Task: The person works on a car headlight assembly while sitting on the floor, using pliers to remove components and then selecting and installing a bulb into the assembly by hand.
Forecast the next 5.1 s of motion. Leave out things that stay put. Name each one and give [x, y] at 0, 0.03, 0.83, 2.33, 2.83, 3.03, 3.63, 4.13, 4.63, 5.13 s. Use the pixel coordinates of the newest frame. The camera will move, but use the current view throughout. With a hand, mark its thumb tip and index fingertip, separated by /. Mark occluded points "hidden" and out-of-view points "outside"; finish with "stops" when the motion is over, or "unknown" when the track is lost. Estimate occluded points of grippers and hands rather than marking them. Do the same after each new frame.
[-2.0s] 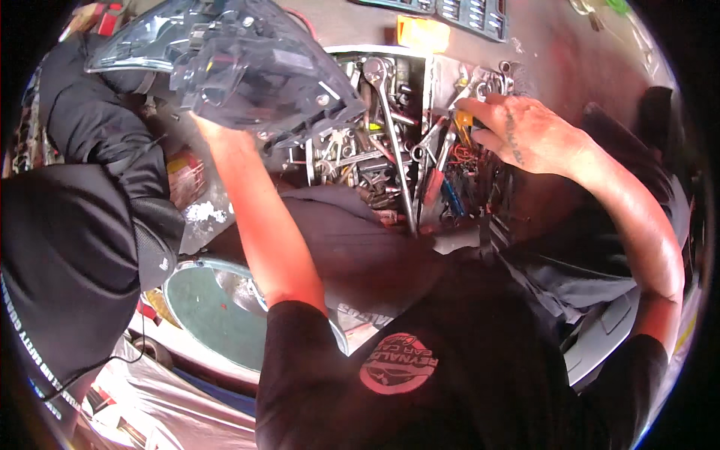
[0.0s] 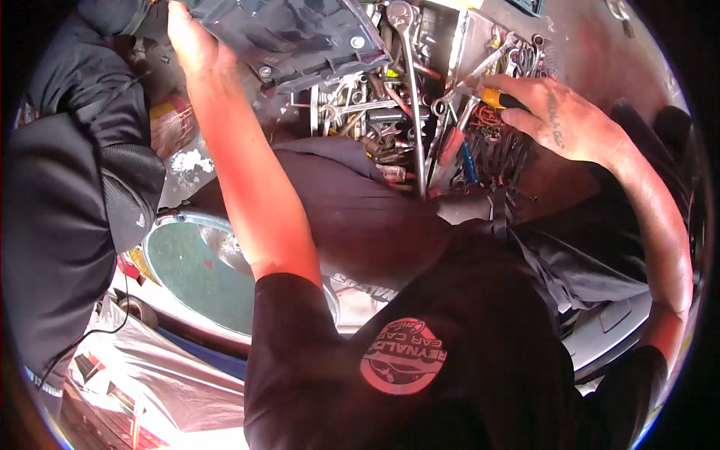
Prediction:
black car light assembly with red lens: [287, 28] [288, 28] outside outside outside [400, 4] [412, 5] [501, 39] [507, 49] outside
yellow and black handled pliers: [489, 97] [490, 97] [470, 94] hidden [529, 75] stops
left hand: outside outside outside outside outside outside outside outside/[509, 22] outside/[514, 26] outside
right hand: [514, 115]/[493, 83] [514, 115]/[492, 83] [486, 114]/[468, 82] [482, 50]/[482, 59] [520, 1]/outside [524, 4]/outside [531, 11]/outside [605, 43]/[582, 24] unknown

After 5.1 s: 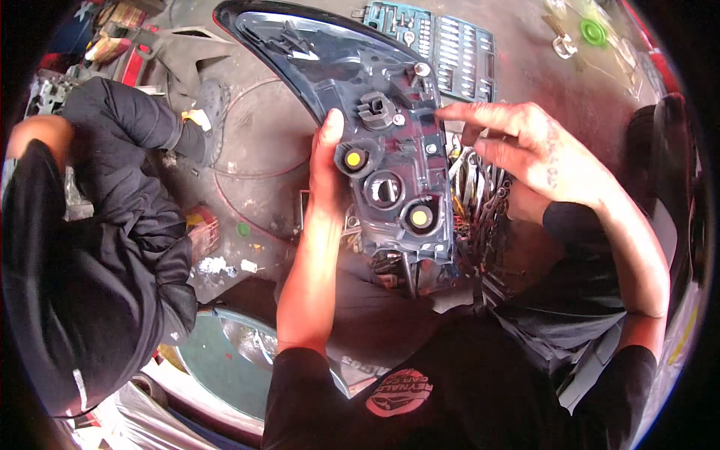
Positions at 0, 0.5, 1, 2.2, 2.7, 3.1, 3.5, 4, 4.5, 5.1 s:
black car light assembly with red lens: [374, 129] [377, 125] [372, 126] [360, 122] [362, 125] [358, 123] [359, 123] [357, 128] [367, 127] [380, 129]
left hand: [330, 111]/[379, 104] [351, 121]/[365, 93] [356, 139]/[342, 94] [340, 133]/[337, 93] [343, 134]/[347, 95] [335, 138]/[351, 101] [331, 132]/[361, 105] [330, 138]/[354, 109] [360, 142]/[337, 94] [366, 142]/[332, 97]
right hand: [485, 149]/[449, 121] [473, 161]/[431, 125] [485, 171]/[431, 129] [484, 153]/[417, 130] [491, 169]/[418, 135] [479, 173]/[418, 144] [476, 177]/[420, 140] [474, 180]/[417, 144] [476, 183]/[427, 136] [473, 181]/[425, 134]

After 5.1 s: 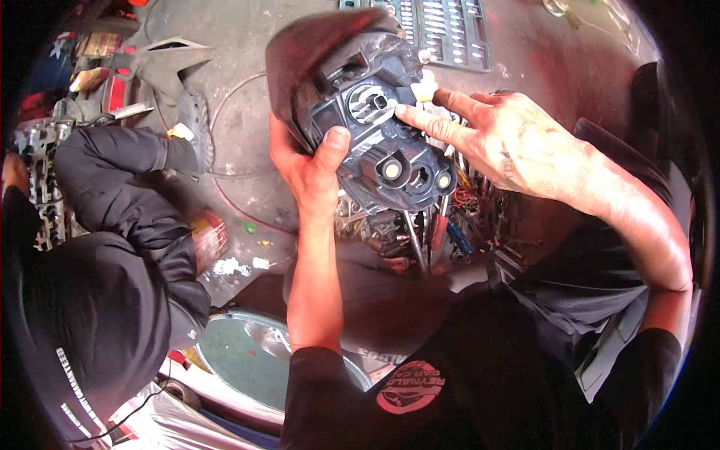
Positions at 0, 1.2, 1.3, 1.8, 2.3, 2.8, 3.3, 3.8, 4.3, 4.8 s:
black car light assembly with red lens: [358, 110] [422, 130] [423, 128] [340, 107] [340, 103] [336, 98] [314, 94] [297, 149] [336, 132] [361, 139]
left hand: [341, 128]/[303, 85] [343, 141]/[304, 93] [340, 134]/[308, 93] [322, 120]/[291, 92] [314, 116]/[292, 88] [299, 96]/[295, 81] [275, 101]/[274, 88] [248, 162]/[270, 133] [296, 133]/[313, 117] [335, 142]/[323, 133]
right hand: [471, 154]/[408, 109] [470, 145]/[414, 108] [470, 146]/[415, 108] [472, 181]/[453, 155] [464, 231]/[467, 214] [415, 265]/[414, 251] [514, 191]/[513, 180] [492, 26]/[479, 17] [512, 83]/[498, 79] [495, 88]/[470, 73]

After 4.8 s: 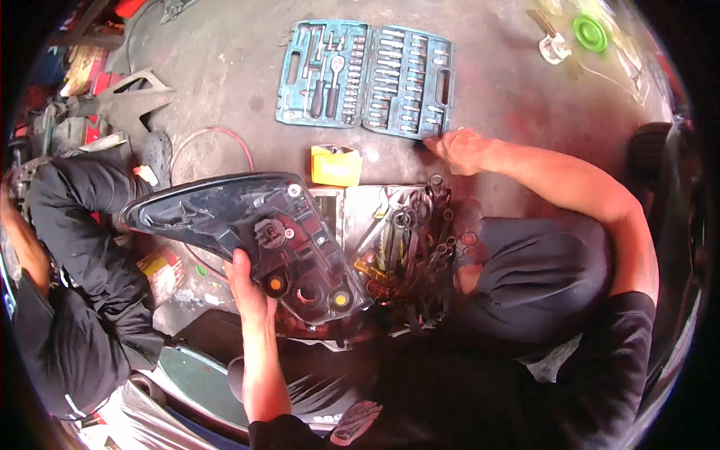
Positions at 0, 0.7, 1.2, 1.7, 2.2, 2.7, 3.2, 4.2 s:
black car light assembly with red lens: [268, 240] [282, 225] [296, 219] [298, 220] [296, 218] [298, 202] [281, 224] [310, 220]
left hand: [235, 254]/[239, 226] [244, 235]/[261, 211] [259, 229]/[273, 205] [262, 227]/[272, 205] [261, 227]/[268, 203] [275, 217]/[269, 185] [248, 247]/[256, 215] [274, 237]/[288, 206]
right hand: [448, 159]/[425, 138] [443, 172]/[439, 166] [434, 193]/[435, 187] [428, 191]/[430, 185] [429, 166]/[419, 158] [380, 180]/[369, 170] [404, 200]/[385, 197] [419, 177]/[410, 170]

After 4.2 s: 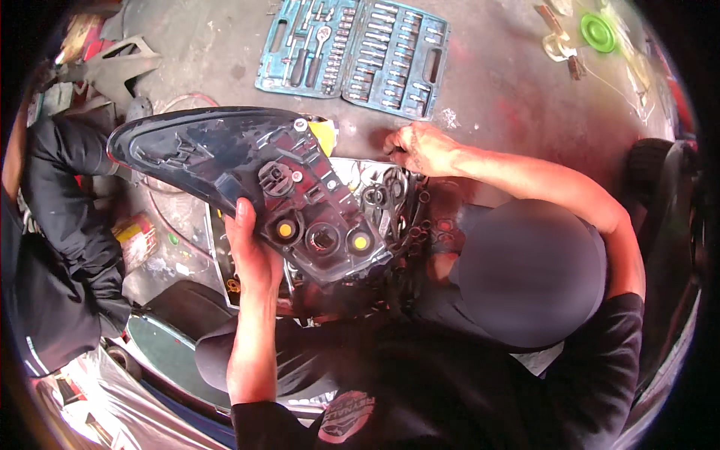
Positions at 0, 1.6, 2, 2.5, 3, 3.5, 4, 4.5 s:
black car light assembly with red lens: [272, 188] [287, 192] [286, 191] [272, 173] [265, 176] [276, 169] [284, 169] [284, 168]
small metal socket bit: hidden hidden hidden [348, 54] [321, 102] [309, 139] [304, 147] [302, 141]
left hand: [233, 203]/[252, 173] [252, 200]/[259, 179] [253, 199]/[255, 176] [243, 190]/[241, 164] [238, 190]/[234, 162] [243, 185]/[236, 159] [249, 182]/[239, 159] [251, 178]/[244, 156]
right hand: [397, 154]/[389, 147] [402, 46]/[406, 43] [400, 41]/[402, 35] [350, 63]/[338, 53] [333, 113]/[320, 96] [327, 142]/[314, 126] [318, 150]/[313, 129] [312, 145]/[315, 131]

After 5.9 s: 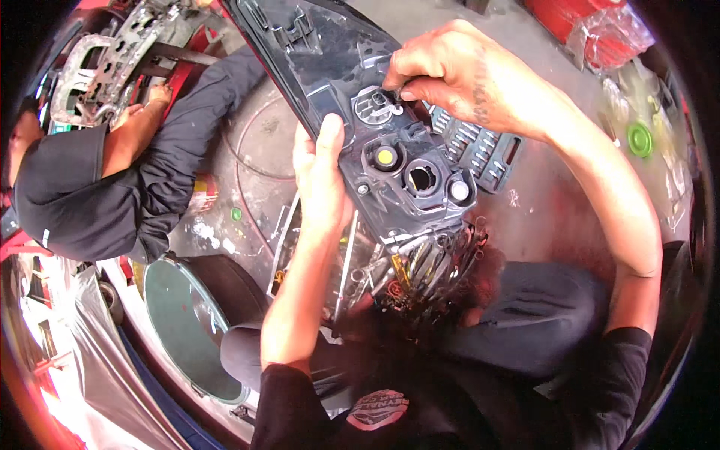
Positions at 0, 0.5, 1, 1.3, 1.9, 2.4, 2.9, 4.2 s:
black car light assembly with red lens: [366, 116] [302, 111] [288, 108] [292, 105] [308, 103] [308, 105] [318, 110] [310, 104]
small metal socket bit: [398, 94] [316, 86] [303, 78] [312, 75] [329, 74] [334, 80] [339, 89] [341, 75]
left hand: [332, 114]/[333, 96] [260, 118]/[279, 88] [244, 124]/[257, 87] [246, 121]/[266, 85] [263, 114]/[280, 85] [266, 114]/[288, 88] [278, 118]/[296, 89] [266, 116]/[283, 85]
right hand: [407, 93]/[400, 81] [323, 88]/[314, 78] [308, 78]/[302, 50] [319, 76]/[312, 52] [340, 77]/[335, 54] [348, 82]/[337, 63] [347, 90]/[339, 73] [346, 78]/[335, 57]

